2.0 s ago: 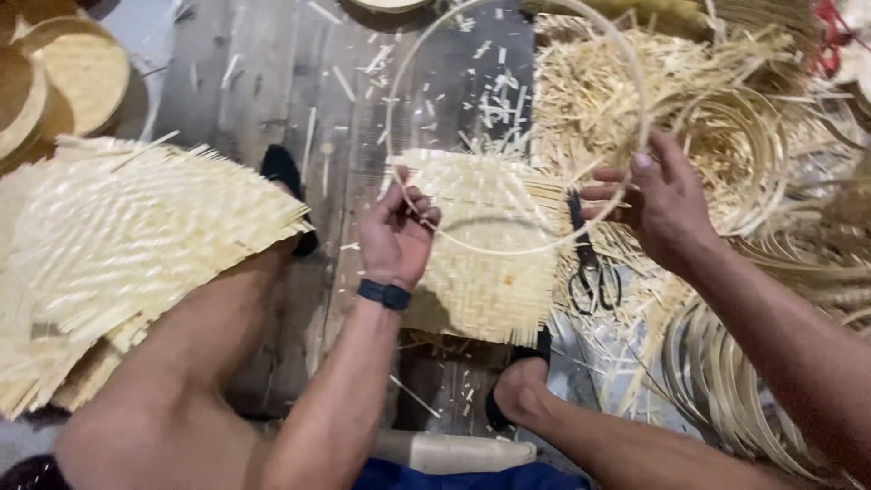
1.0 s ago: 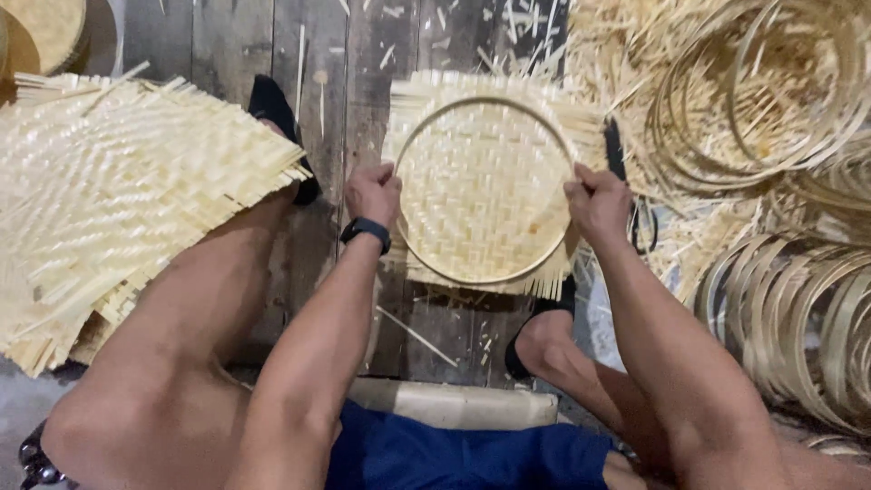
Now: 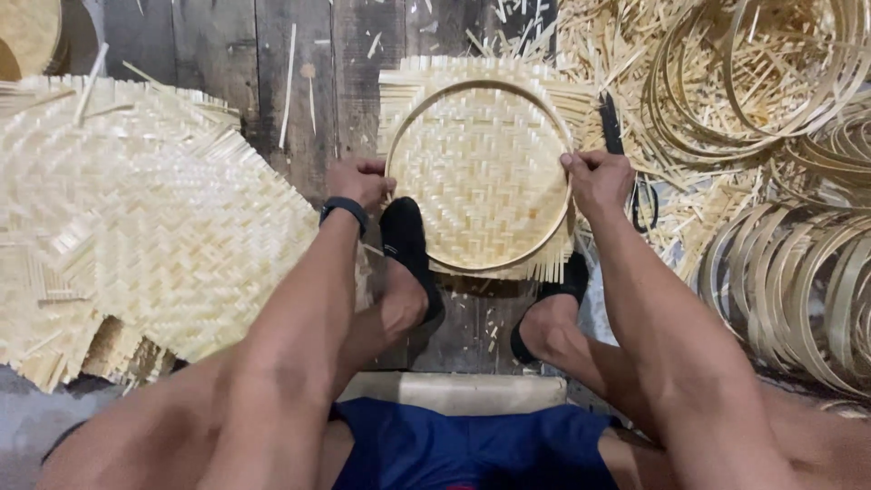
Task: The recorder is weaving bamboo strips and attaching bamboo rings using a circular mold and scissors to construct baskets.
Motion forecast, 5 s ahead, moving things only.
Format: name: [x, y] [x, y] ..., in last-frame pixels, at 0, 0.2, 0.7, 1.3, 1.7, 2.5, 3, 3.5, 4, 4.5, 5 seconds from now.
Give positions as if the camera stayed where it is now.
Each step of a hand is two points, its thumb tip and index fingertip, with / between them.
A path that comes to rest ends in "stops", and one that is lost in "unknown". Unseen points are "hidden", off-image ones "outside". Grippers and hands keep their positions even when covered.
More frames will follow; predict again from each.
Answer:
thin bamboo ring: [479, 174] [480, 171] [478, 174] [493, 142] [479, 150] [471, 172] [473, 177] [456, 154] [472, 167] [505, 154] [485, 185]
woven bamboo mat: [480, 170] [480, 170] [480, 170] [493, 133] [480, 140] [472, 164] [468, 171] [457, 149] [474, 161] [508, 166] [488, 181]
round wooden mold: hidden hidden hidden hidden hidden hidden hidden hidden hidden [506, 140] [485, 183]
black scissors: [622, 161] [622, 161] [622, 161] [622, 161] [622, 161] [622, 161] [622, 161] [622, 161] [622, 161] [622, 161] [609, 174]
left hand: [391, 182]/[389, 171] [391, 178]/[385, 162] [388, 176]/[383, 164] [482, 38]/[487, 47] [480, 43]/[471, 64] [469, 67]/[454, 87] [393, 95]/[395, 137] [366, 112]/[342, 120] [378, 136]/[388, 154] [342, 84]/[374, 96] [488, 146]/[433, 128]
right hand: [566, 158]/[578, 157] [567, 158]/[578, 159] [567, 160]/[575, 165] [443, 242]/[440, 186] [498, 49]/[496, 49] [522, 74]/[521, 102] [410, 67]/[454, 94] [646, 63]/[651, 53] [593, 170]/[594, 169] [661, 109]/[605, 122] [601, 215]/[635, 200]

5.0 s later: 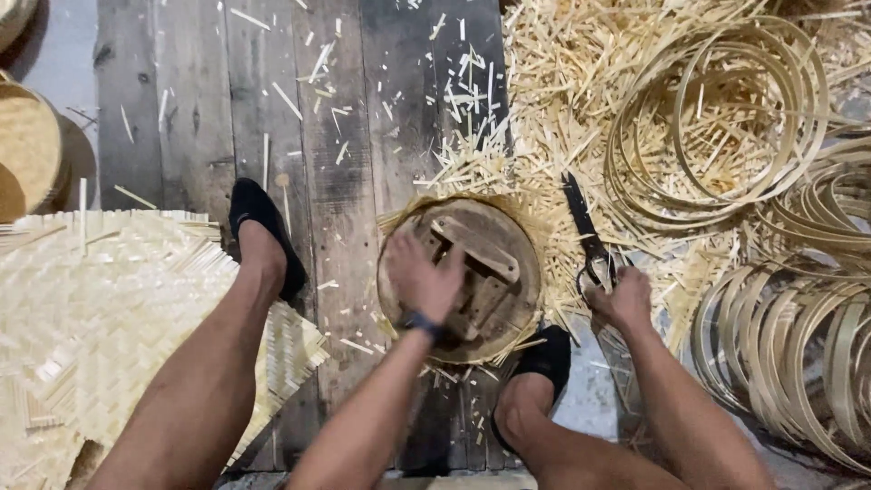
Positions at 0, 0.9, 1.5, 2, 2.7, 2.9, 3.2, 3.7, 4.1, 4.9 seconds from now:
thin bamboo ring: [460, 279] [450, 257] [455, 263] [455, 258] [454, 262] [447, 256] [453, 265] [454, 262] [455, 263] [457, 256]
woven bamboo mat: [460, 279] [450, 257] [455, 263] [454, 261] [454, 265] [447, 259] [453, 265] [454, 262] [455, 263] [457, 256]
round wooden mold: [460, 278] [450, 257] [455, 262] [455, 257] [455, 261] [447, 255] [453, 265] [454, 262] stops
black scissors: [593, 248] [552, 240] [549, 231] [551, 246] [548, 227] [532, 214] [548, 228] [549, 223] [559, 226] [533, 211]
left hand: [458, 242]/[405, 227] [502, 275]/[478, 215] [489, 295]/[494, 230] [488, 301]/[498, 239] [466, 315]/[503, 261] [449, 303]/[490, 270] [508, 294]/[473, 240] [482, 319]/[480, 257] [460, 318]/[483, 277] [504, 283]/[470, 226]
right hand: [591, 289]/[624, 271] [563, 270]/[588, 255] [581, 253]/[598, 262] [560, 278]/[588, 278] [574, 259]/[604, 241] [562, 242]/[581, 240] [558, 255]/[598, 246] [571, 252]/[596, 233] [588, 253]/[605, 238] [552, 241]/[579, 235]

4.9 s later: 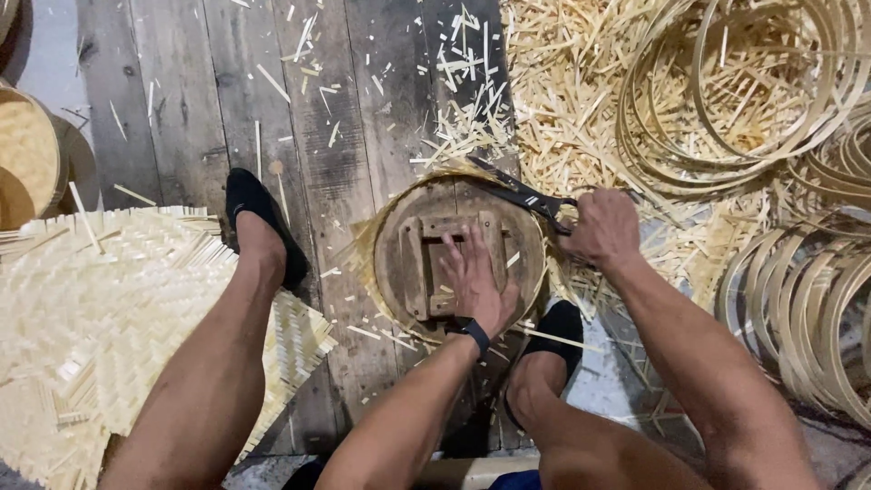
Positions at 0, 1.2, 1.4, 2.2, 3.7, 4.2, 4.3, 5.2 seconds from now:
black scissors: [539, 203] [550, 242] [550, 230] [536, 221] [534, 211] [538, 212] [554, 217] [523, 199]
left hand: [511, 283]/[469, 227] [478, 322]/[486, 253] [477, 323]/[487, 252] [461, 322]/[484, 264] [490, 306]/[466, 249] [460, 306]/[473, 262] [457, 311]/[474, 269] [441, 315]/[476, 290]
right hand: [561, 234]/[590, 225] [579, 273]/[606, 277] [578, 261]/[615, 255] [573, 244]/[597, 239] [577, 247]/[601, 237] [576, 253]/[605, 243] [595, 251]/[617, 237] [558, 236]/[584, 224]

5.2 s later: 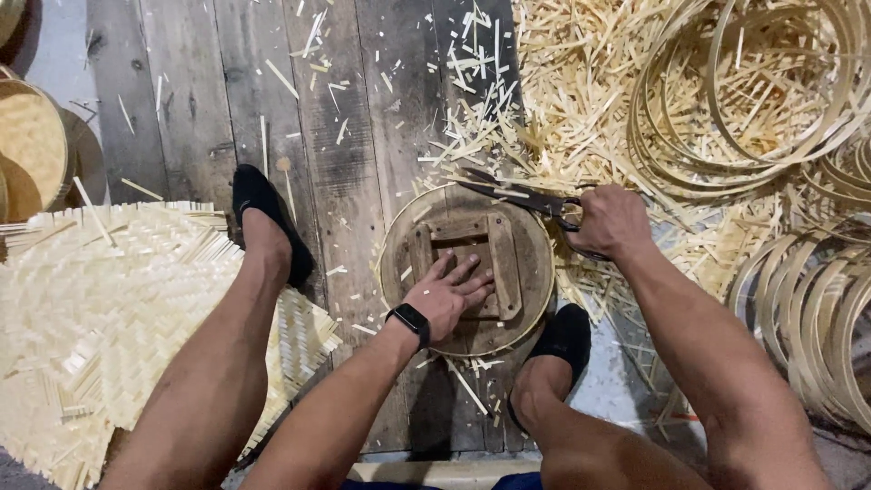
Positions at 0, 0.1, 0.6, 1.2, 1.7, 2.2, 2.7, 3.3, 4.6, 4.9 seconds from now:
thin bamboo ring: [467, 269] [468, 270] [473, 273] [473, 281] [484, 290] [489, 288] [484, 284] [475, 282] [498, 253] [512, 259]
round wooden mold: [467, 269] [468, 270] [473, 273] [473, 281] [488, 291] [492, 288] [484, 284] [475, 282] [494, 241] [514, 227]
black scissors: [544, 203] [551, 202] [690, 283] [636, 142] [630, 242] stops
left hand: [452, 313]/[488, 289] [453, 312]/[486, 292] [455, 315]/[492, 295] [477, 302]/[488, 278] [549, 221]/[532, 215] [536, 207]/[523, 203] [433, 214]/[425, 216] [392, 281]/[390, 281] [423, 276]/[426, 280] [473, 269]/[450, 243]
right hand: [573, 236]/[600, 225] [585, 236]/[604, 218] [681, 304]/[700, 302] [628, 172]/[651, 187] [562, 288]/[572, 286] [569, 281]/[575, 283] [570, 208]/[571, 219] [608, 212]/[603, 212] [557, 269]/[587, 248] [509, 237]/[504, 220]

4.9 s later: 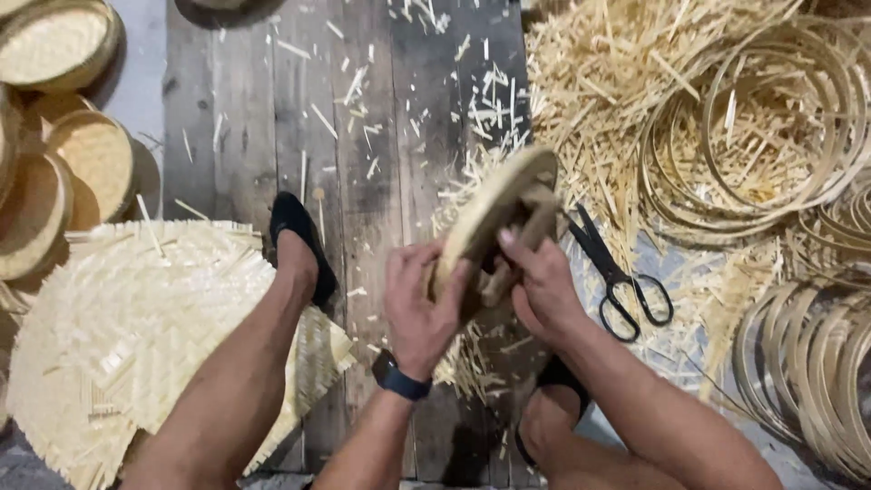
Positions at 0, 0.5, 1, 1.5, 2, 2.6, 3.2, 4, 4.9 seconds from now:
thin bamboo ring: [490, 225] [408, 239] [397, 37] outside outside hidden hidden hidden hidden
woven bamboo mat: [485, 222] [405, 238] [394, 36] outside outside hidden hidden hidden hidden
round wooden mold: [504, 234] [575, 329] [580, 337] [520, 285] [460, 266] hidden hidden hidden hidden
woven bamboo mat: [191, 340] [191, 340] [191, 340] [191, 340] [153, 304] [464, 285] [455, 269] [453, 255] [456, 277]
thin bamboo ring: [780, 122] [780, 122] [780, 122] [780, 122] [780, 122] [780, 122] [780, 122] [780, 122] [845, 98]
left hand: [465, 265]/[446, 242] [328, 267]/[341, 265] [399, 159]/[401, 162] [224, 263]/[218, 223] [151, 401]/[142, 369] [430, 379]/[458, 341] [380, 284]/[359, 295] [374, 282]/[362, 272] [384, 292]/[349, 275]
right hand: [499, 240]/[496, 231] [646, 333]/[601, 313] [652, 333]/[609, 315] [611, 284]/[575, 271] [529, 331]/[518, 346] [566, 281]/[543, 278] [490, 286]/[522, 254] [448, 306]/[443, 265] [758, 196]/[752, 188]

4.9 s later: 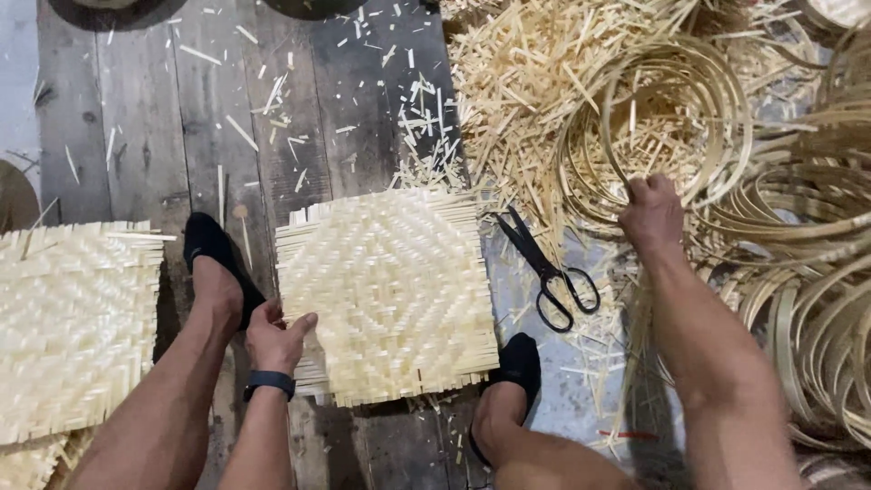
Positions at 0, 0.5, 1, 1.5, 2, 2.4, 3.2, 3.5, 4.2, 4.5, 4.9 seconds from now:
woven bamboo mat: [386, 295] [369, 299] [369, 299] [369, 299] [369, 299] [369, 299] [369, 299] [369, 299] [365, 289] [360, 280] [369, 279]
thin bamboo ring: [676, 122] [403, 138] [384, 215] [410, 301] [381, 280] [382, 282] [392, 287] [393, 288] [386, 294] [380, 288] [386, 293]
left hand: [312, 317]/[272, 304] [233, 208]/[263, 173] [234, 254]/[252, 250] [275, 277]/[283, 298] [267, 289]/[276, 279] [289, 304]/[281, 293] [307, 309]/[301, 304] [308, 311]/[304, 305] [368, 222]/[364, 197] [358, 207]/[360, 195] [367, 201]/[364, 220]
right hand: [631, 202]/[626, 196] [457, 293]/[427, 267] [483, 180]/[475, 143] [473, 203]/[471, 234] [456, 255]/[458, 244] [455, 259]/[459, 237] [462, 269]/[473, 260] [464, 270]/[473, 262] [352, 395]/[345, 338] [357, 385]/[339, 339] [363, 201]/[368, 209]

